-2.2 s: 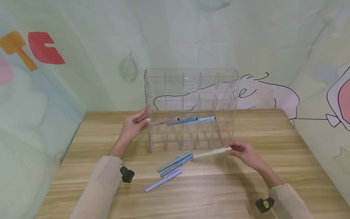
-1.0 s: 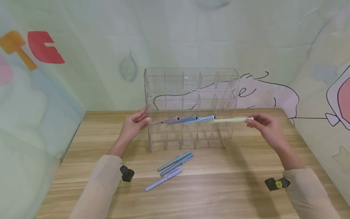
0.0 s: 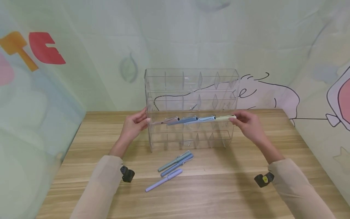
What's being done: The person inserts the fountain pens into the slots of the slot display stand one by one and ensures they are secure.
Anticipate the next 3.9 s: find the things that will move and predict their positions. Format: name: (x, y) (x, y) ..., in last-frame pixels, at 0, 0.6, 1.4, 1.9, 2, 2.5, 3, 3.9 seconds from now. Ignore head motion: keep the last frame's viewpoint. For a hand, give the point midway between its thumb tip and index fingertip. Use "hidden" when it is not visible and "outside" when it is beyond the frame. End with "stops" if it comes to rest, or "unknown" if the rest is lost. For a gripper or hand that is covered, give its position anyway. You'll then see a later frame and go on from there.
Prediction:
right hand: (222, 117) (219, 117) (223, 117) (223, 118) (222, 118) (224, 118) (224, 130) (188, 163)

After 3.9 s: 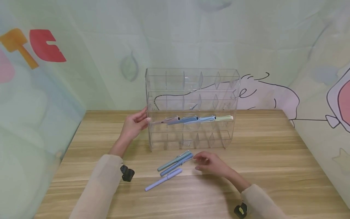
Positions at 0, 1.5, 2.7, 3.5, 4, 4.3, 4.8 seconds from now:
lavender fountain pen: (164, 180) (164, 179) (166, 179) (175, 173) (186, 159) (196, 152) (213, 138)
right hand: (188, 163) (171, 172) (174, 174) (181, 163) (192, 151) (201, 145) (218, 132)

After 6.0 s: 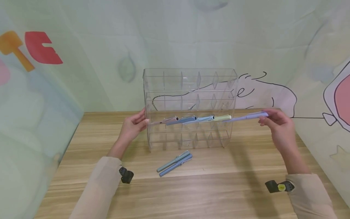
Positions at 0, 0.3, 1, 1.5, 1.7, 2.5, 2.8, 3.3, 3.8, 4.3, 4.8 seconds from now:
lavender fountain pen: (247, 117) (246, 115) (236, 116) stops
right hand: (252, 114) (251, 112) (234, 115) (232, 115) (231, 116) (233, 116) (233, 117) (236, 116) (234, 125) (214, 144) (195, 155)

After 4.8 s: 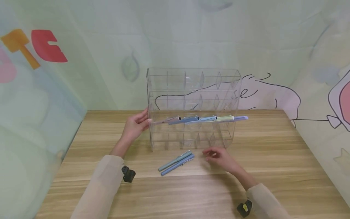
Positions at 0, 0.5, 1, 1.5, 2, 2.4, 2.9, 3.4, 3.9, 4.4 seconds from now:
right hand: (197, 155) (186, 158) (183, 159) (181, 160) (182, 161) (183, 162) (184, 164) (184, 165) (185, 165) (189, 157)

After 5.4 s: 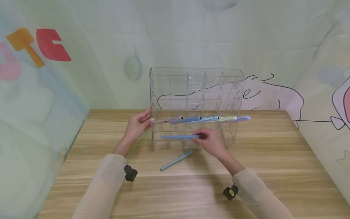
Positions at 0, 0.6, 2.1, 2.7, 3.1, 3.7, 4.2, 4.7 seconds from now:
blue fountain pen: (180, 137) (173, 138) (169, 139) stops
right hand: (185, 137) (175, 138) (171, 138) (171, 138) (176, 139) (181, 154) (180, 155) (181, 160)

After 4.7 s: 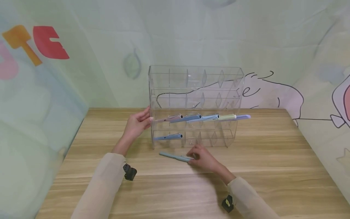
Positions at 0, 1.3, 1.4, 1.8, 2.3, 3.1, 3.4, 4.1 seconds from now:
teal green fountain pen: (177, 157) (183, 158) (185, 157) (198, 141) (199, 134) (187, 136) stops
right hand: (181, 158) (190, 152) (192, 149) (206, 138) (203, 131) (187, 134) (187, 134) (189, 135)

